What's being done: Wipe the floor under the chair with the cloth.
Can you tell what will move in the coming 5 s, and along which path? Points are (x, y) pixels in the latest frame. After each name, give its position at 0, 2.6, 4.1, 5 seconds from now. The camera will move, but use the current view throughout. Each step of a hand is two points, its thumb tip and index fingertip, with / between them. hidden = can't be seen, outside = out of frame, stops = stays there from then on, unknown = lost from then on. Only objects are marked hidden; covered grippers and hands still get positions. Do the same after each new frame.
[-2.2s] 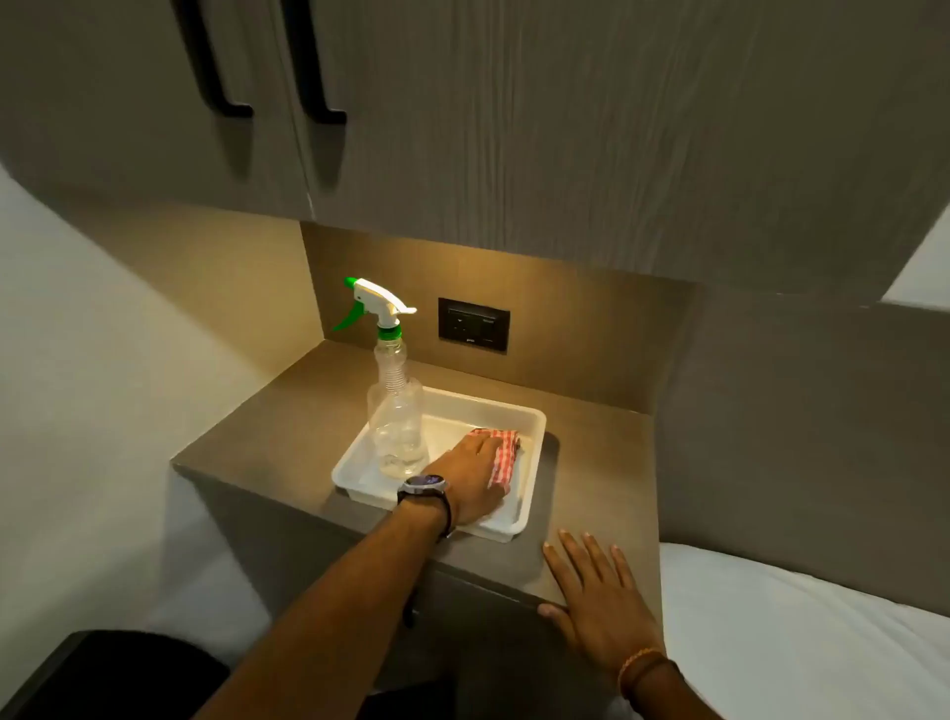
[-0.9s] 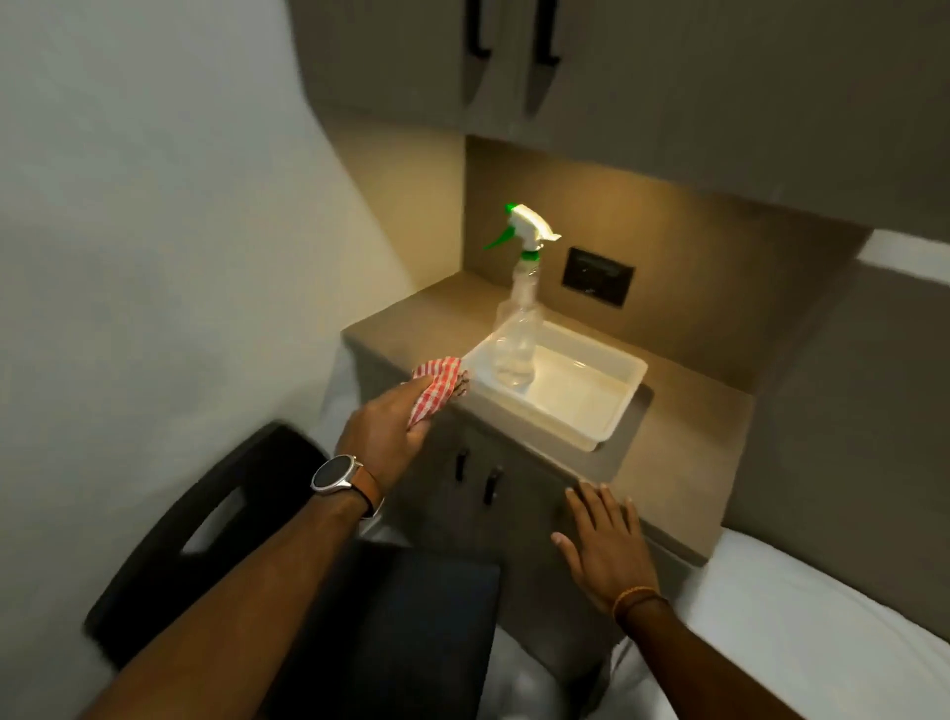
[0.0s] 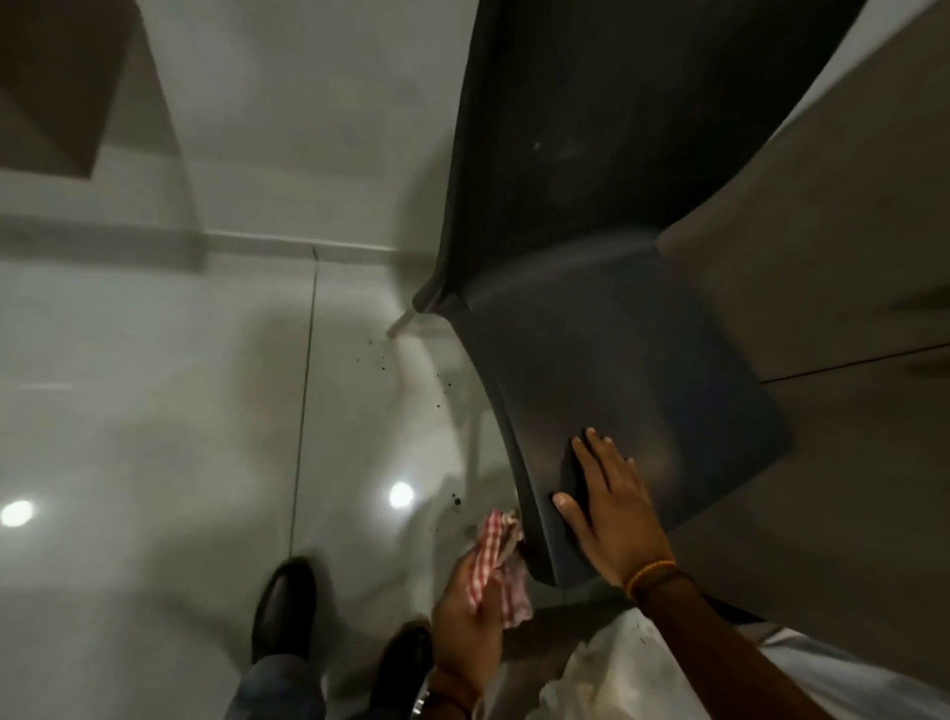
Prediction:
red and white checkered cloth: (499, 561) (485, 518) (366, 378) (402, 303)
left hand: (499, 567)/(498, 538) (476, 514)/(491, 512) (367, 393)/(368, 370) (402, 303)/(414, 298)
right hand: (561, 488)/(580, 439) (562, 486)/(577, 438) (457, 340)/(488, 296) (450, 336)/(482, 292)

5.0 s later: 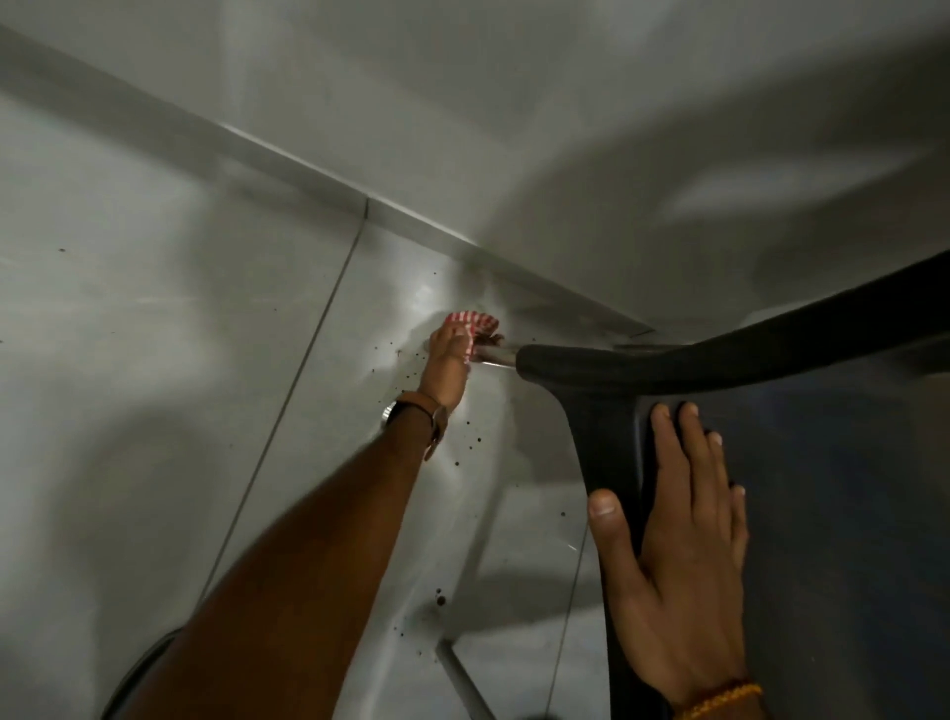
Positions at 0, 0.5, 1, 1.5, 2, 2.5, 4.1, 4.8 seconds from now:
red and white checkered cloth: (471, 330) (505, 331) (503, 329) (467, 332) (527, 325) (436, 326) (428, 334) (457, 330)
left hand: (472, 331)/(487, 327) (484, 333)/(504, 330) (489, 333)/(504, 329) (466, 332)/(490, 341) (500, 353)/(524, 330) (444, 336)/(455, 326) (437, 331)/(453, 333) (461, 328)/(482, 329)
right hand: (608, 489)/(666, 405) (608, 492)/(671, 404) (611, 487)/(667, 405) (634, 486)/(668, 406) (625, 482)/(668, 404) (619, 487)/(659, 402) (635, 481)/(655, 403) (638, 477)/(662, 405)

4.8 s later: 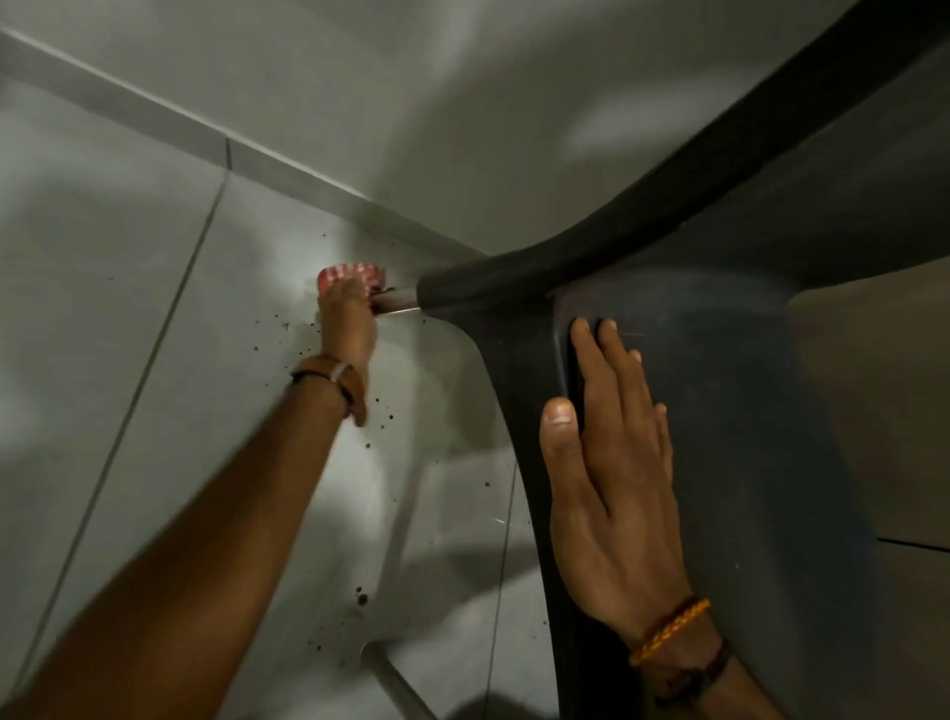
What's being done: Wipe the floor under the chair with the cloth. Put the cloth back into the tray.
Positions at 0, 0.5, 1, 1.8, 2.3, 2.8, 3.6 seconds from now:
red and white checkered cloth: (350, 281) (353, 283) (417, 256) hidden hidden hidden outside
left hand: (355, 279)/(379, 278) (368, 285)/(384, 286) (423, 256)/(436, 270) unknown

